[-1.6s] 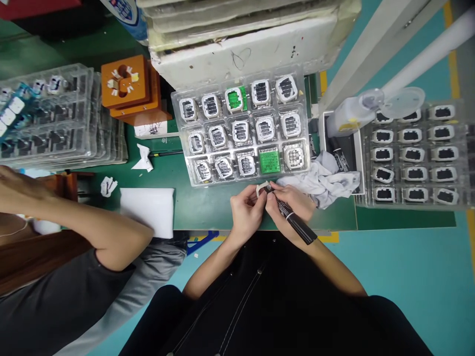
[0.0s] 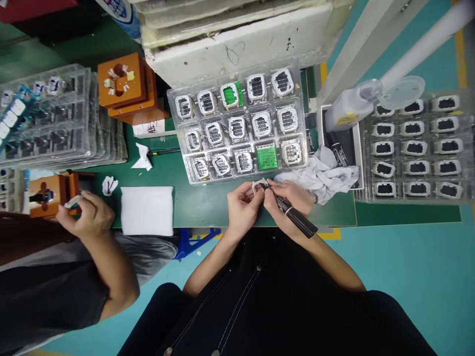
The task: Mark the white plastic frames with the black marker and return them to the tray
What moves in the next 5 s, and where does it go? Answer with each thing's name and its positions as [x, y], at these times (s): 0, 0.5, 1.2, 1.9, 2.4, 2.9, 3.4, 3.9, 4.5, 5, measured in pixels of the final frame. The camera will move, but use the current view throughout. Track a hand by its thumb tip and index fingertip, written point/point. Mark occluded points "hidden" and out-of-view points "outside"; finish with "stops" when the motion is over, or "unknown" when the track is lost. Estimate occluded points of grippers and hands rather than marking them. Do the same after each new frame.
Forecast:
black marker: [295, 217] [306, 221] [340, 229] [348, 228] [330, 227] [294, 217] [295, 217] [288, 218] [291, 216] [296, 216]
white plastic frame: [260, 186] [261, 188] [264, 157] stops
white plastic frame: [292, 151] [292, 151] [292, 151] [292, 150] [258, 184] stops
left hand: [268, 187]/[264, 191] [271, 188]/[267, 190] [272, 158]/[262, 168] [296, 159]/[287, 154] [275, 187]/[260, 178] [263, 186]/[265, 184] [265, 187]/[266, 185] [262, 187]/[265, 187] [263, 187]/[265, 190] [266, 187]/[264, 190]
right hand: [267, 190]/[266, 196] [273, 194]/[274, 197] [313, 198]/[320, 201] [329, 198]/[338, 199] [308, 198]/[316, 198] [264, 194]/[263, 196] [265, 191]/[265, 194] [264, 192]/[261, 196] [265, 191]/[264, 195] [267, 191]/[266, 196]

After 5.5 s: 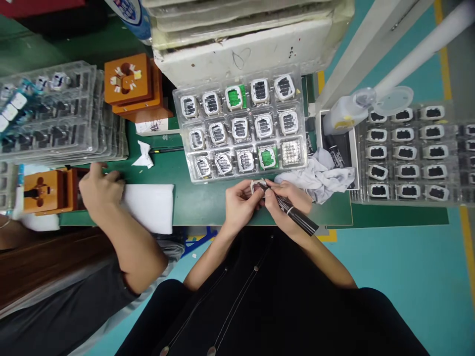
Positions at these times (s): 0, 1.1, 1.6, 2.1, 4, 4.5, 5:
black marker: [296, 215] [338, 219] hidden hidden hidden [264, 216] [274, 220]
white plastic frame: [258, 186] [290, 152] stops
white plastic frame: [196, 137] hidden [198, 135] [222, 169] [239, 188] stops
left hand: [268, 188]/[264, 189] [216, 138]/[217, 136] [202, 141]/[192, 142] [232, 168]/[230, 166] [244, 189]/[243, 195] [244, 189]/[244, 193] [252, 193]/[245, 187]
right hand: [268, 192]/[269, 196] [315, 191]/[319, 193] unknown

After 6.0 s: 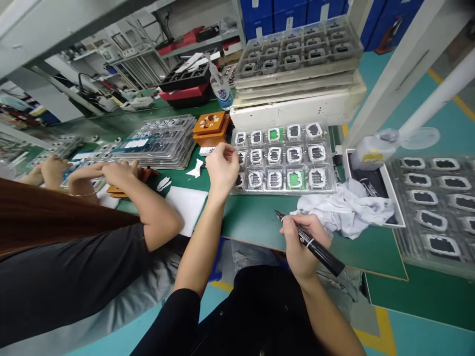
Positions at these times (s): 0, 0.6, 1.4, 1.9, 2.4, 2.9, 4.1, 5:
black marker: [313, 246] [314, 247] [307, 248] [304, 245] [303, 246] [302, 245] [301, 250] [321, 253]
white plastic frame: [256, 156] [256, 155] [266, 210] [265, 213] [267, 215] [268, 216] [267, 217] [262, 204]
left hand: [236, 155]/[238, 155] [258, 160]/[249, 157] [277, 215]/[274, 214] [275, 215]/[275, 217] [277, 219]/[272, 226] [272, 219]/[268, 229] [275, 225]/[268, 230] [271, 205]/[268, 209]
right hand: [285, 217]/[288, 223] [285, 217]/[288, 222] [280, 222]/[282, 225] [276, 219]/[277, 222] [274, 219]/[275, 222] [275, 219]/[275, 221] [274, 221]/[274, 225] [288, 223]/[292, 227]

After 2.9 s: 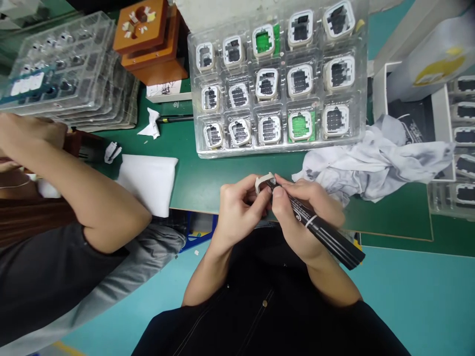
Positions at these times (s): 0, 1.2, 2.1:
black marker: [319, 226] [319, 234] [348, 236]
white plastic frame: [265, 184] [264, 186] [256, 169]
left hand: [271, 187]/[266, 201] [275, 194]/[267, 202] [269, 169]/[264, 174]
right hand: [276, 190]/[278, 195] [276, 193]/[277, 200] [297, 195]/[303, 201]

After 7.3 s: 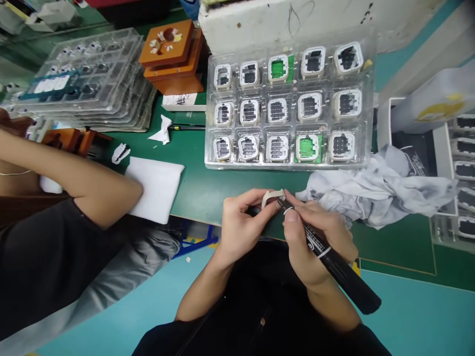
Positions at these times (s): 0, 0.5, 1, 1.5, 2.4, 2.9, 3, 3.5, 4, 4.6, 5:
black marker: [332, 261] [325, 259] [325, 258] [334, 264] outside [431, 295] [417, 286] [388, 262] [391, 261] [386, 258] [376, 274]
white plastic frame: [273, 199] [274, 199] [273, 199] [271, 199] [349, 156] [324, 175] [320, 174] [311, 174] [309, 174] [307, 175] [294, 155]
left hand: [282, 201]/[281, 197] [280, 201]/[280, 198] [280, 202]/[279, 202] [282, 204]/[278, 200] [391, 172]/[346, 157] [347, 186]/[330, 173] [342, 186]/[325, 172] [321, 181]/[317, 172] [315, 182]/[313, 173] [329, 187]/[309, 176] [318, 159]/[300, 150]
right hand: [285, 212]/[289, 211] [284, 212]/[284, 210] [284, 213]/[284, 212] [288, 215]/[294, 217] [425, 234]/outside [362, 212]/[372, 219] [353, 206]/[361, 212] [335, 197]/[343, 199] [338, 197]/[342, 203] [331, 200]/[338, 207] [325, 207]/[350, 209]

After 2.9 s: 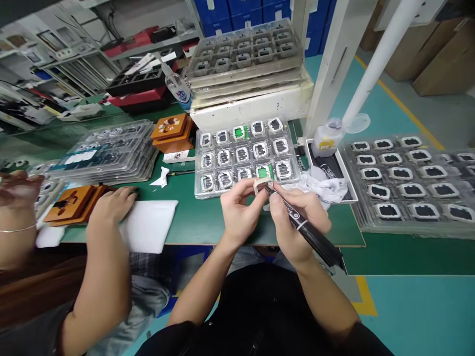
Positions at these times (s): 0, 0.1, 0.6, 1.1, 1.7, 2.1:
black marker: [307, 229] [305, 229] [297, 224] [300, 223] [299, 224] [299, 236]
white plastic frame: [263, 185] [262, 185] [260, 187] [261, 188] [259, 189] [247, 177]
left hand: [274, 188]/[267, 184] [273, 189]/[266, 184] [266, 190]/[264, 185] [265, 192]/[264, 187] [272, 193]/[262, 189] [259, 177]/[252, 174]

